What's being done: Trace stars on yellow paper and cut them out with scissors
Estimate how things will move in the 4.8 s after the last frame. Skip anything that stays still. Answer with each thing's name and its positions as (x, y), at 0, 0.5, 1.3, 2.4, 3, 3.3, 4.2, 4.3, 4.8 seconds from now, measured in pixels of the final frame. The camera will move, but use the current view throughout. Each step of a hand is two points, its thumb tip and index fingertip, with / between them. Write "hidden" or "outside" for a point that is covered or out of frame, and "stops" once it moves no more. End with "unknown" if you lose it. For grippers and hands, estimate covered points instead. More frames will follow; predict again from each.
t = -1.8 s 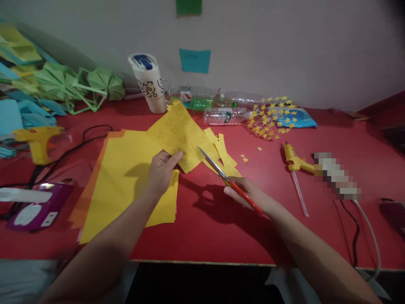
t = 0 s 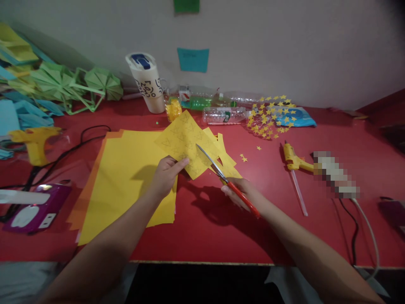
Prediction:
yellow paper piece with traced stars: (186, 144) (185, 144) (191, 150) (195, 155) (197, 160) (199, 161) (201, 167) stops
left hand: (192, 160)/(191, 165) (186, 154)/(177, 172) (194, 158)/(191, 179) (193, 160)/(193, 172) (198, 164)/(195, 175) (199, 166)/(198, 176) (202, 172)/(202, 178) (202, 172)/(203, 176) (202, 171)/(202, 180)

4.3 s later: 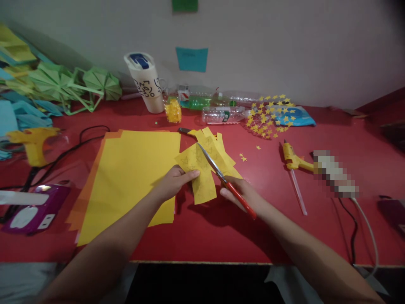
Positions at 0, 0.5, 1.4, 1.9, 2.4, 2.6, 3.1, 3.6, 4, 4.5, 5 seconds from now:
red-handled scissors: (225, 181) (225, 180) (233, 174) (228, 179) (226, 181) (226, 181) (227, 183) (227, 183) (226, 183) stops
yellow paper piece with traced stars: (200, 166) (199, 167) (208, 170) (170, 139) (166, 137) (159, 135) (173, 139) (173, 139) (174, 141) (178, 145) (178, 144)
left hand: (202, 172)/(203, 176) (202, 171)/(201, 180) (210, 181)/(204, 188) (180, 152)/(176, 156) (176, 149)/(173, 154) (172, 147)/(169, 153) (184, 154)/(180, 159) (185, 154)/(182, 159) (186, 154)/(183, 161) (192, 158)/(188, 163) (192, 158)/(187, 164)

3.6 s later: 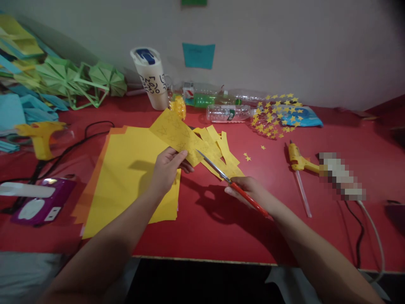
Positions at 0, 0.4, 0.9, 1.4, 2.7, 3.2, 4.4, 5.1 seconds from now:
yellow paper piece with traced stars: (178, 136) (179, 138) (182, 142) (182, 141) (191, 145) (195, 148) (201, 155) (201, 155)
left hand: (189, 151)/(186, 156) (191, 152)/(187, 158) (196, 156)/(192, 161) (197, 155)/(191, 162) (193, 154)/(188, 161) (197, 160)/(194, 167) stops

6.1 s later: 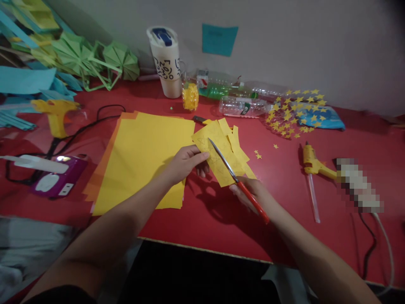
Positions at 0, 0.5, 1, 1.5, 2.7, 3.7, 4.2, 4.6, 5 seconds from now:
red-handled scissors: (237, 180) (238, 181) (236, 180) (233, 178) (231, 178) (236, 174) (272, 150) (272, 151) (270, 147)
yellow paper piece with traced stars: (216, 153) (207, 160) (199, 144) (204, 155) (214, 161) (217, 169) (207, 160) (206, 170) hidden
left hand: (210, 155)/(208, 163) (209, 153)/(205, 157) (197, 140)/(193, 146) (205, 148)/(198, 149) (212, 156)/(207, 162) (218, 160)/(212, 166) (209, 155)/(206, 154) (211, 165)/(207, 167) (223, 158)/(224, 159)
right hand: (225, 186)/(239, 193) (225, 186)/(242, 193) (224, 188)/(241, 193) (220, 189)/(238, 192) (220, 185)/(235, 193) (222, 180)/(235, 190) (258, 152)/(259, 164) (259, 149)/(264, 161) (259, 147)/(261, 157)

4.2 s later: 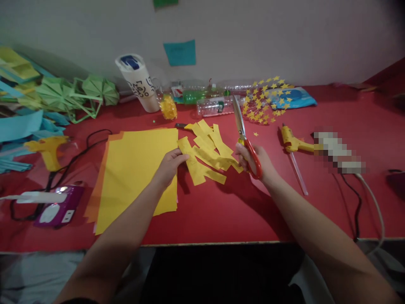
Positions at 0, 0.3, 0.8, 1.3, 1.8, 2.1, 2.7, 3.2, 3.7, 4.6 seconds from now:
red-handled scissors: (244, 139) (247, 140) (247, 137) (267, 127) (236, 143) (233, 145) (231, 140) (243, 141) (239, 144) (251, 135)
yellow paper piece with traced stars: (191, 161) (193, 171) hidden hidden hidden hidden hidden hidden hidden hidden
pile of yellow paper strips: (212, 150) (212, 150) (214, 152) (219, 176) (217, 191) stops
yellow paper strip: hidden hidden hidden (216, 159) (214, 171) (203, 158) (212, 162) (219, 161) (217, 164) (225, 158)
stack of yellow paper sheets: (139, 176) (139, 176) (139, 176) (139, 176) (139, 176) (139, 176) (139, 176) (139, 176) (131, 173) (129, 174)
left hand: (191, 156)/(190, 156) (197, 165)/(195, 168) (209, 157)/(212, 157) (214, 165)/(214, 165) (219, 177)/(219, 170) (211, 156)/(208, 149) (217, 154)/(215, 156) (194, 147)/(194, 148) (178, 155)/(176, 144) (237, 152)/(236, 156)
right hand: (232, 144)/(239, 154) (234, 141)/(244, 151) (237, 139)/(243, 147) (252, 128)/(256, 141) (229, 150)/(237, 155) (225, 152)/(235, 156) (226, 156)/(229, 156) (233, 155)/(239, 157) (231, 158)/(237, 161) (235, 147)/(241, 156)

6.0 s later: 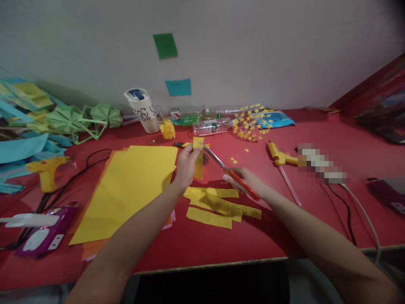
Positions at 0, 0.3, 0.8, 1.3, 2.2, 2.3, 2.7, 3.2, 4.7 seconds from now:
yellow paper strip: (199, 158) (198, 158) (198, 158) (198, 158) (198, 158) (198, 158) (198, 158) (197, 158) (211, 159)
right hand: (218, 178)/(235, 184) (218, 178)/(234, 186) (217, 179)/(227, 187) stops

